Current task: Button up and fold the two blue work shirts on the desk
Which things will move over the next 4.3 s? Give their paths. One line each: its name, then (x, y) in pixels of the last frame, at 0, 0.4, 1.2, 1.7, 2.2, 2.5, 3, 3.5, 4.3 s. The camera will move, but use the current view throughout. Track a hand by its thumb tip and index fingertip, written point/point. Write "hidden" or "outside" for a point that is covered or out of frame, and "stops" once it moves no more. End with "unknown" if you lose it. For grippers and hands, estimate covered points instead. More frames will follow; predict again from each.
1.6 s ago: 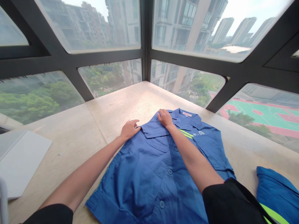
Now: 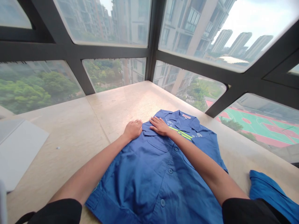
purplish-blue work shirt with reflective stripes: (164, 163) (164, 163) (164, 163) (164, 163) (164, 163) (164, 163) (164, 163) (164, 163) (172, 168)
left hand: (142, 127)/(144, 123) (143, 130)/(142, 122) (147, 133)/(142, 121) (147, 132)/(142, 120) (148, 132)/(153, 126) (162, 150)/(163, 139) (173, 197)/(170, 173) outside/(161, 210) (141, 216)/(147, 210)
right hand: (150, 126)/(149, 120) (155, 120)/(157, 114) (156, 119)/(157, 114) (155, 135)/(156, 124) (195, 194)/(194, 172) (194, 192)/(194, 170) (196, 189)/(194, 169) outside/(173, 222) outside

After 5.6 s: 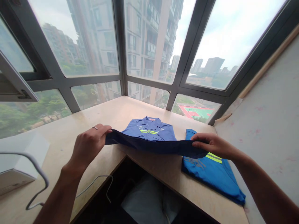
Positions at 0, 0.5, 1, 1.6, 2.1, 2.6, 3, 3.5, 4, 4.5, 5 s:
left hand: (108, 131)/(111, 130) (129, 123)/(124, 126) (133, 111)/(130, 114) (136, 112)/(134, 114) (152, 124)/(150, 121) (140, 122)/(139, 119) (135, 125)/(134, 121) (141, 122)/(139, 124) (142, 133)/(142, 130) (135, 134)/(136, 130) (134, 134)/(136, 131)
right hand: (191, 144)/(190, 145) (176, 128)/(177, 130) (173, 114)/(174, 116) (171, 119)/(171, 121) (153, 125)/(153, 122) (160, 126)/(161, 122) (162, 125)/(162, 123) (153, 131)/(153, 128) (160, 146)/(157, 138) (166, 152)/(163, 146) (169, 152)/(165, 150)

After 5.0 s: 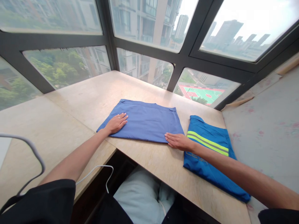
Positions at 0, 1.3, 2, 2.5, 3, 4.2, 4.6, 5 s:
purplish-blue work shirt with reflective stripes: (143, 121) (143, 121) (143, 121) (143, 121) (143, 121) (143, 121) (144, 133) (151, 134)
left hand: (126, 121)/(129, 117) (124, 121)/(125, 115) (118, 129)/(120, 121) (116, 128)/(114, 122) (92, 135)/(91, 134) unknown
right hand: (168, 143)/(163, 140) (172, 157)/(169, 142) (168, 162)/(169, 158) (135, 132)/(134, 125) (125, 125)/(127, 118) (126, 125)/(127, 118) (126, 126)/(128, 119) (127, 119)/(126, 118)

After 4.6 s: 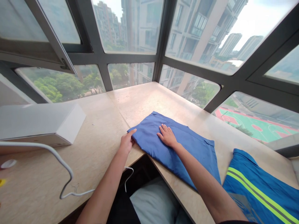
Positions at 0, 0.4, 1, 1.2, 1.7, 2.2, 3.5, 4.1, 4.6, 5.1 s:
purplish-blue work shirt with reflective stripes: (174, 146) (180, 150) (184, 152) (178, 146) (178, 140) (174, 142) (172, 143) (175, 144) stops
left hand: (136, 130)/(135, 130) (150, 136)/(152, 128) (157, 149)/(166, 134) (154, 131)/(156, 117) (199, 169)/(207, 158) (188, 176)/(198, 167) (155, 141)/(155, 142) (163, 140)/(164, 142) (168, 143)/(163, 143) (166, 139)/(163, 144)
right hand: (158, 133)/(160, 126) (161, 126)/(159, 126) (165, 117)/(167, 115) (166, 107)/(168, 106) (194, 126)/(197, 125) (192, 133)/(192, 134) (192, 134)/(194, 136) (193, 131)/(193, 134) (192, 144)/(196, 144) (194, 151)/(198, 150)

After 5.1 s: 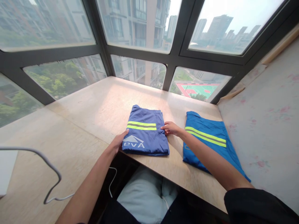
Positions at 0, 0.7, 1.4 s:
left hand: (131, 130)/(131, 136) (137, 134)/(136, 136) (140, 113)/(136, 114)
right hand: (160, 129)/(163, 127) (147, 121)/(148, 115) (148, 121)/(149, 115)

